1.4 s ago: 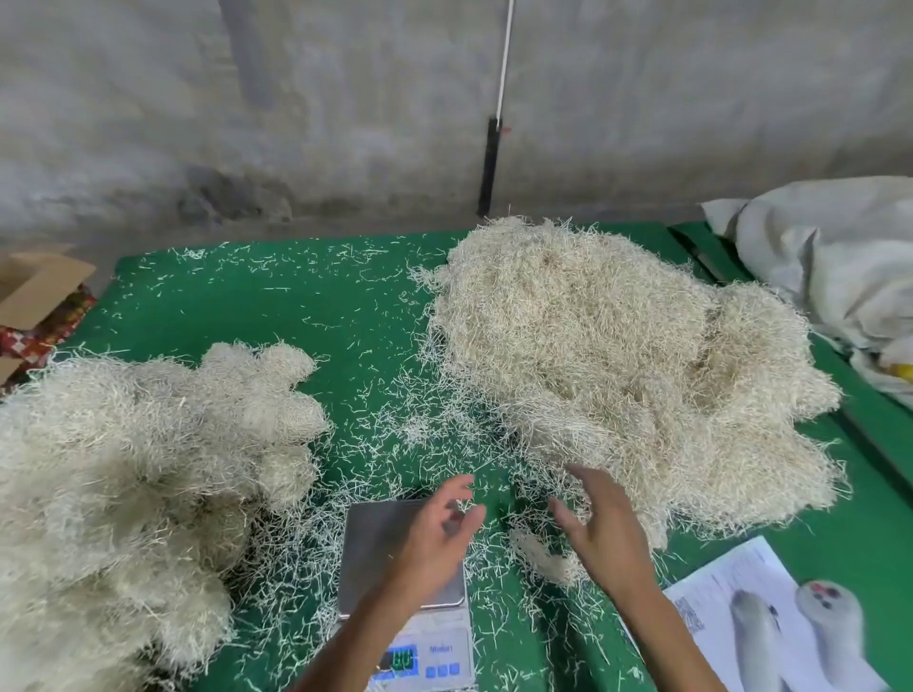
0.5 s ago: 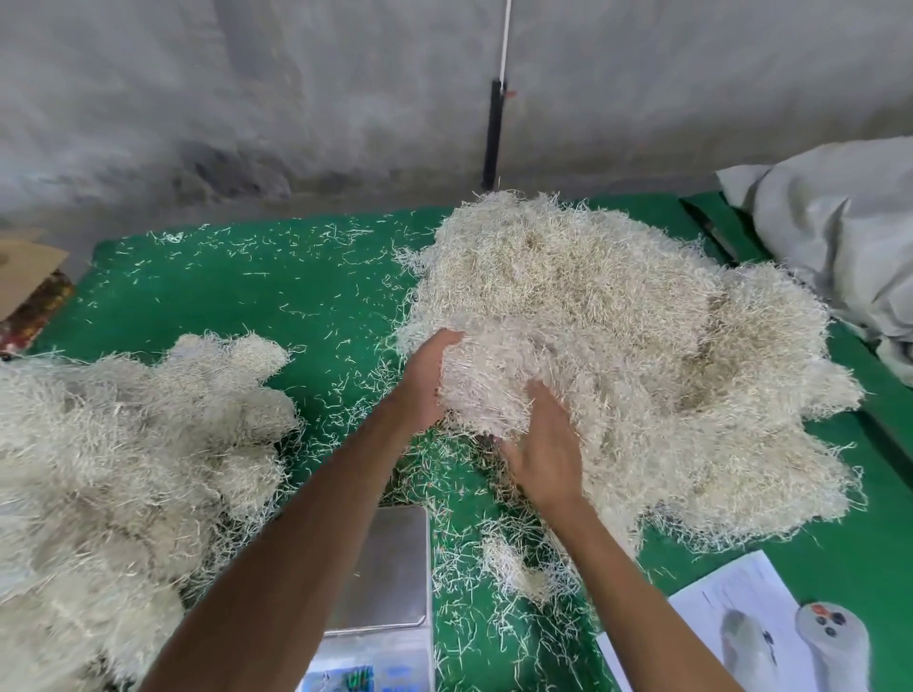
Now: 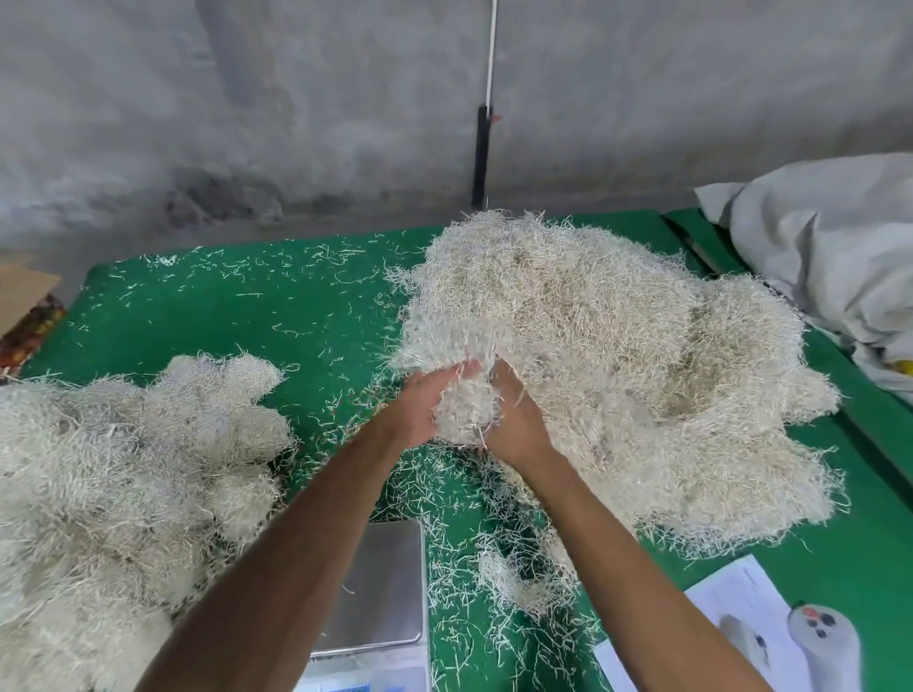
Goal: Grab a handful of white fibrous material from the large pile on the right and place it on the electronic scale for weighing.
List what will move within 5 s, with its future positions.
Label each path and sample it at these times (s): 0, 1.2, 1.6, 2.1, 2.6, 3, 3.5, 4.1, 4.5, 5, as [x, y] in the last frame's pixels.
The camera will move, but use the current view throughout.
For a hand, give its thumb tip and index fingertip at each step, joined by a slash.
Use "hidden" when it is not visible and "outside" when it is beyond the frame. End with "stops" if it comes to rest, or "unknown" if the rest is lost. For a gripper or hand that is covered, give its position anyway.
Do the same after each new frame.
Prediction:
handful of white fibrous material: [462, 385] [432, 333] [431, 328] [427, 326] [435, 386] [458, 374] [387, 386] [384, 400] [334, 407] [334, 269]
left hand: [471, 392]/[453, 358] [415, 357]/[400, 319] [392, 370]/[383, 306] [411, 337]/[386, 353] [414, 379]/[362, 366] [496, 378]/[450, 337] [395, 358]/[374, 329] [357, 376]/[352, 353] [297, 379]/[266, 366] [275, 276]/[252, 258]
right hand: [483, 421]/[488, 358] [541, 366]/[571, 336] [561, 354]/[567, 332] [570, 354]/[576, 338] [522, 352]/[517, 326] [500, 316]/[493, 274] [539, 325]/[544, 308] [536, 329]/[553, 297] [540, 346]/[561, 332] [465, 329]/[520, 318]

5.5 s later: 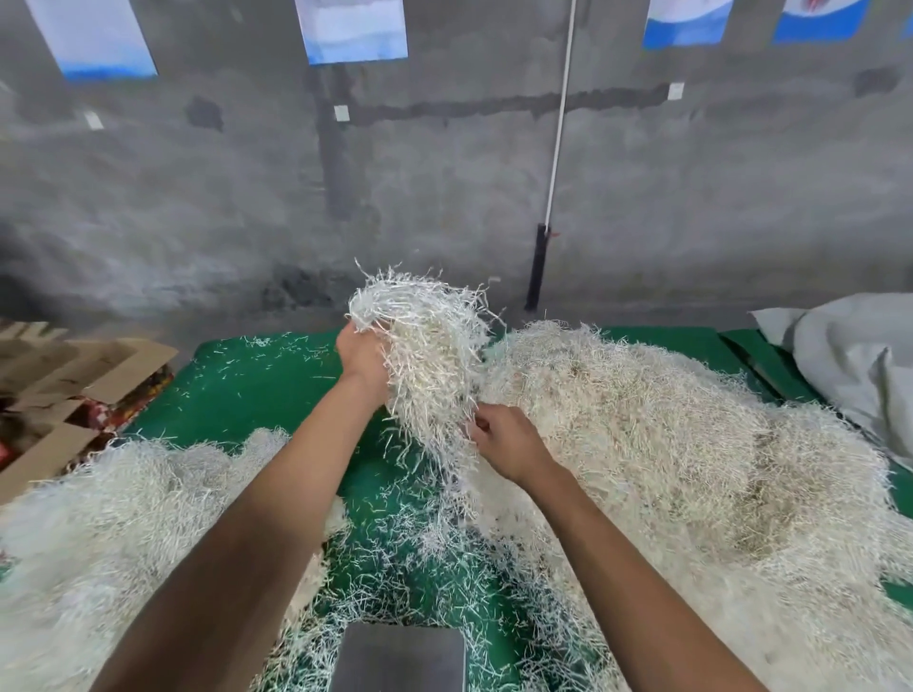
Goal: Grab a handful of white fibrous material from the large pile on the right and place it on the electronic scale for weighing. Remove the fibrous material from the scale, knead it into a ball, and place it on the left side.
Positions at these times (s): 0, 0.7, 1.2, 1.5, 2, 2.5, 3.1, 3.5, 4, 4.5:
handful of white fibrous material: [425, 357] [346, 361] [399, 388] [417, 439] [370, 575] [380, 608] outside outside outside [349, 577]
left hand: [373, 338]/[383, 320] [339, 387]/[315, 381] [381, 390]/[345, 385] [388, 450]/[375, 442] [368, 527]/[389, 545] [331, 626]/[320, 615] [314, 652]/[315, 630] [303, 655]/[308, 640] [320, 647]/[319, 654] [333, 559]/[333, 564]
right hand: [468, 425]/[479, 439] [566, 480]/[564, 498] [483, 386]/[479, 386] [425, 428]/[461, 424] [389, 534]/[393, 506] [390, 598]/[433, 540] [452, 638]/[433, 635] [453, 625]/[468, 619] [432, 627]/[448, 630] [405, 540]/[410, 533]

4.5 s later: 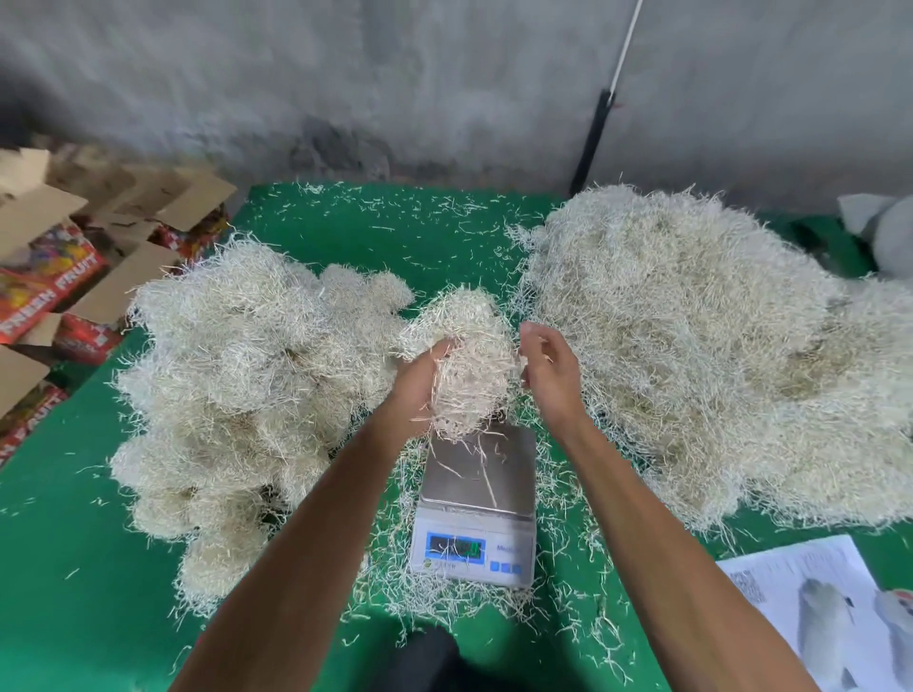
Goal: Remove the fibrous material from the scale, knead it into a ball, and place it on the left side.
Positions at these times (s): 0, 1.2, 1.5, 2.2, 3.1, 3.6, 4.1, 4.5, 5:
handful of white fibrous material: [464, 360] [506, 284] [508, 291] [498, 308] [453, 324] [458, 321] [517, 307] [503, 236] [535, 261]
left hand: [460, 336]/[439, 358] [475, 268]/[433, 260] [457, 283]/[423, 257] [457, 269]/[441, 280] [444, 318]/[439, 288] [458, 307]/[423, 278] [515, 285]/[474, 258] [479, 224]/[449, 188] [526, 242]/[484, 218]
right hand: [526, 325]/[519, 329] [608, 268]/[621, 257] [657, 270]/[670, 263] [607, 255]/[588, 270] [652, 280]/[647, 277] [666, 279]/[676, 297] [604, 309]/[625, 288] [668, 313]/[669, 336] [611, 303]/[623, 272]

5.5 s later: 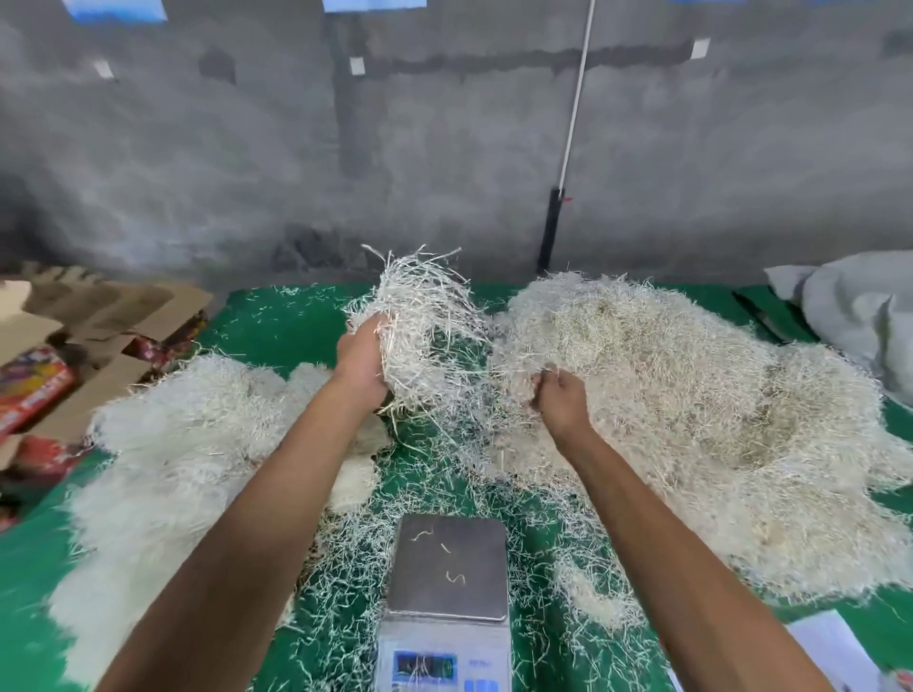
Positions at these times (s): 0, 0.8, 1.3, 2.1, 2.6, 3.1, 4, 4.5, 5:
handful of white fibrous material: [418, 331] [393, 417] [458, 445] [439, 562] [439, 562] [439, 562] [423, 440] [429, 426] [459, 461]
left hand: [392, 321]/[386, 323] [353, 414]/[384, 427] [430, 466]/[420, 436] [397, 519]/[397, 508] [368, 509]/[392, 507] [385, 513]/[385, 528] [425, 419]/[373, 412] [432, 404]/[417, 405] [485, 454]/[438, 449]
right hand: [549, 369]/[532, 385] [484, 426]/[485, 447] [480, 468]/[477, 463] [513, 518]/[508, 495] [493, 515]/[508, 493] [490, 510]/[511, 487] [468, 391]/[481, 424] [522, 368]/[520, 384] [552, 342]/[549, 337]

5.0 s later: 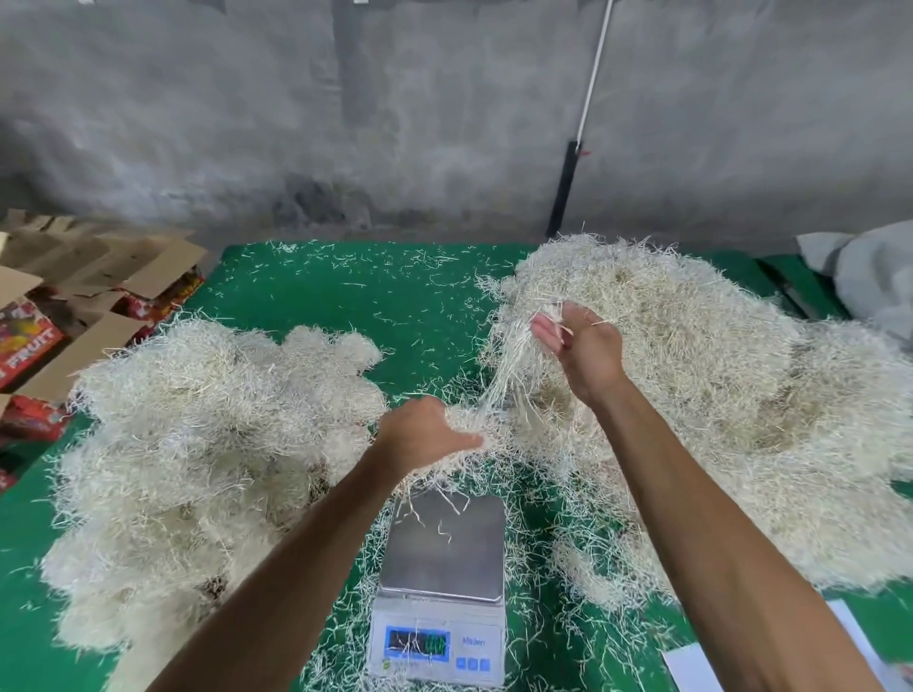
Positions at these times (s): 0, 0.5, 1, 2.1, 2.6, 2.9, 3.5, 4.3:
handful of white fibrous material: [456, 442] [423, 409] [358, 368] [459, 479] [437, 531] stops
left hand: [485, 434]/[435, 425] [402, 383]/[398, 403] [355, 370]/[339, 372] [452, 447]/[461, 446] [359, 563]/[363, 557] [336, 552]/[345, 549] [309, 544]/[322, 540] [333, 532]/[346, 530]
right hand: [564, 315]/[561, 310] [563, 317]/[555, 319] [568, 368]/[562, 391] [448, 466]/[486, 436] [467, 502]/[492, 496] [489, 527]/[512, 512] [514, 562]/[527, 542] [430, 552]/[465, 486]

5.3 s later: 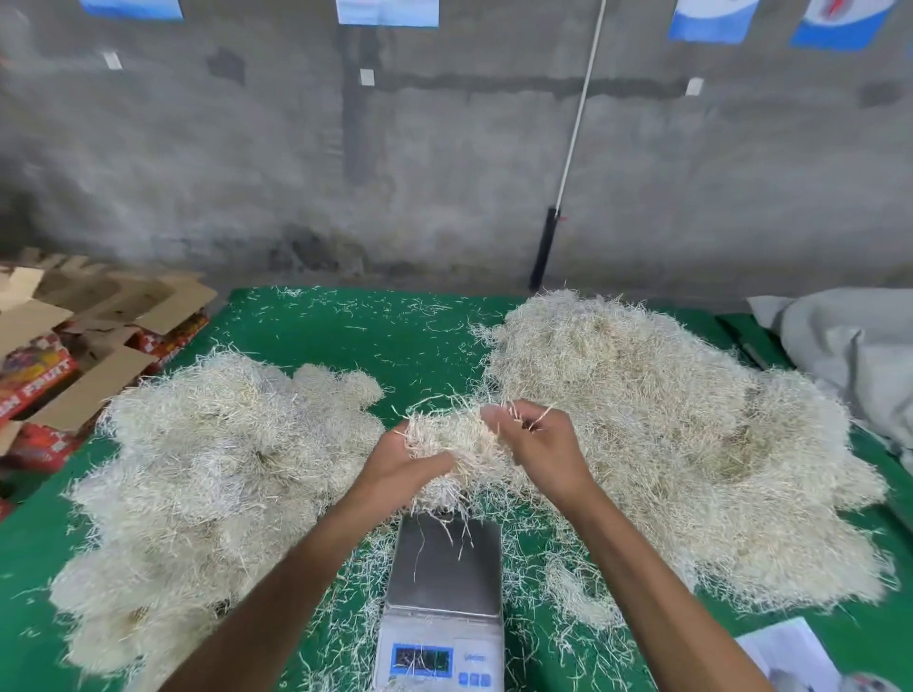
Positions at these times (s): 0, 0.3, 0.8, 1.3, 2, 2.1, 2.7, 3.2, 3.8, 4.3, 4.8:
handful of white fibrous material: [456, 449] [452, 441] [406, 428] [413, 430] [427, 425] [436, 432] [437, 432] [412, 441] [418, 440] [367, 444] [351, 417]
left hand: [455, 451]/[402, 417] [437, 429]/[387, 401] [415, 422]/[364, 399] [414, 425]/[360, 412] [420, 424]/[368, 413] [422, 428]/[371, 413] [430, 428]/[377, 413] [423, 427]/[369, 422] [413, 426]/[361, 422] [360, 427]/[317, 439] [321, 412]/[338, 415]
right hand: [487, 407]/[492, 420] [508, 391]/[505, 411] [545, 372]/[536, 384] [578, 379]/[572, 382] [507, 388]/[502, 403] [496, 391]/[494, 413] [518, 378]/[514, 390] [527, 382]/[520, 395] [526, 387]/[517, 396] [574, 377]/[569, 386] [481, 458]/[507, 484]

